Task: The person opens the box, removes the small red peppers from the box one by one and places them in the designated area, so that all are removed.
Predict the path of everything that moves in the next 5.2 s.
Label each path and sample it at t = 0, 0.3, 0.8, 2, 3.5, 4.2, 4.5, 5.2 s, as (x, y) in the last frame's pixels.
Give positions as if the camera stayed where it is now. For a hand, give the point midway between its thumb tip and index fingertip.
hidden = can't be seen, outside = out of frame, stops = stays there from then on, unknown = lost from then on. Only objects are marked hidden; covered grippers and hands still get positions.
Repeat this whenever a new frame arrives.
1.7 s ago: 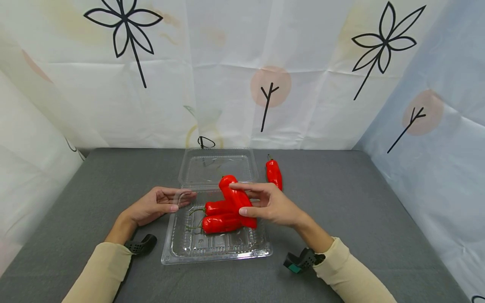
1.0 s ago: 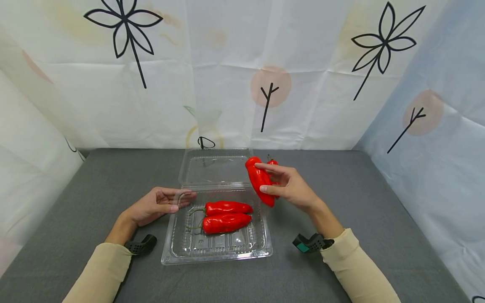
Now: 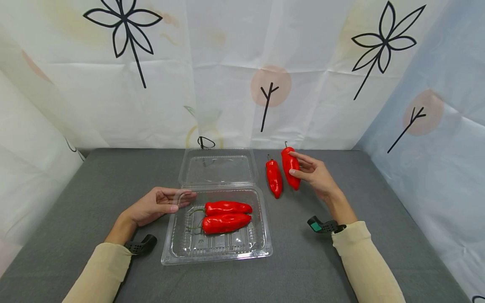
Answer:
small red pepper: (291, 167) (292, 171) (290, 176) stops
right hand: (290, 163) (290, 167) (288, 171) (287, 173) (293, 166) (285, 165) (279, 166) (264, 176)

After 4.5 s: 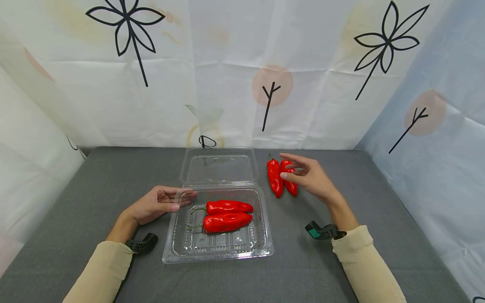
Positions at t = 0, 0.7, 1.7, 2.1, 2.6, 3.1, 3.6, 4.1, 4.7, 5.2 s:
small red pepper: (226, 222) (226, 222) (226, 222) (226, 222) (226, 222) (226, 222) (225, 225) (223, 230) (223, 228) (221, 233)
right hand: (280, 166) (266, 175) (244, 195) (234, 206) (225, 218) (223, 226) (223, 227) (222, 235) (221, 236) (218, 234)

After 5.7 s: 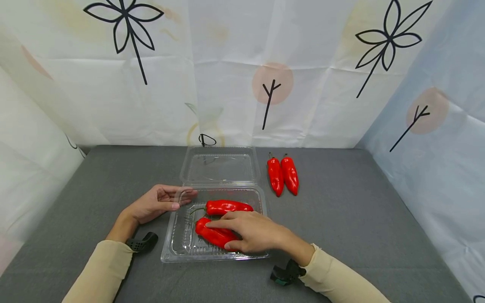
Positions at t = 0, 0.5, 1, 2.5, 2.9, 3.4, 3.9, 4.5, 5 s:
small red pepper: (217, 235) (221, 238) (222, 237) (225, 209) (226, 208) (231, 203) (235, 197) (252, 182) (268, 173)
right hand: (214, 238) (218, 242) (220, 242) (221, 213) (223, 211) (227, 205) (232, 199) (250, 183) (267, 172)

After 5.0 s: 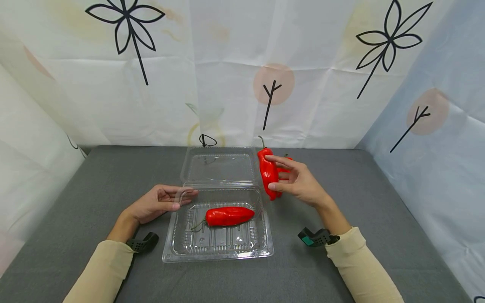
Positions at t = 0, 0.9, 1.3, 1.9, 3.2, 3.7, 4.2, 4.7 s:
small red pepper: (269, 173) (290, 166) (299, 165) (308, 169) (303, 174) stops
right hand: (267, 172) (289, 164) (298, 163) (305, 166) (301, 170) (304, 167) (305, 163) (296, 164)

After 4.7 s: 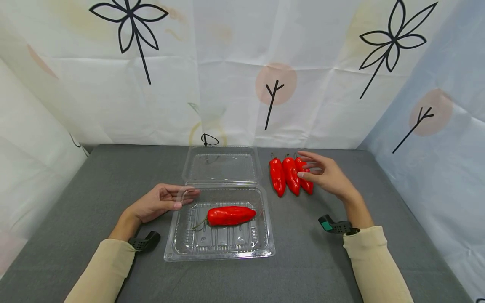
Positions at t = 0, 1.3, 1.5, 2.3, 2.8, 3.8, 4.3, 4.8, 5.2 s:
small red pepper: (230, 215) (230, 215) (230, 215) (230, 215) (230, 215) (228, 226) (229, 225) (231, 204) (237, 195)
right hand: (298, 164) (273, 176) (267, 179) (232, 199) (223, 211) (221, 238) (222, 234) (226, 208) (233, 197)

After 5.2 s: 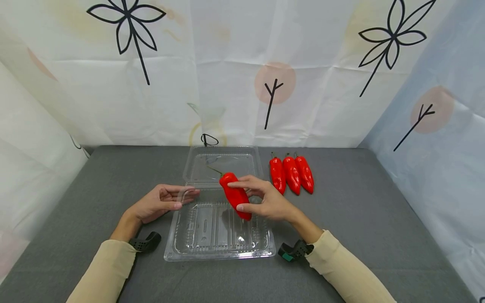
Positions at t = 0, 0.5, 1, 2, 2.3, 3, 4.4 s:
small red pepper: (236, 195) (240, 190) (257, 177) (294, 158) (305, 157) (319, 164) (316, 173)
right hand: (232, 197) (238, 189) (255, 175) (294, 156) (305, 154) (318, 159) (313, 168)

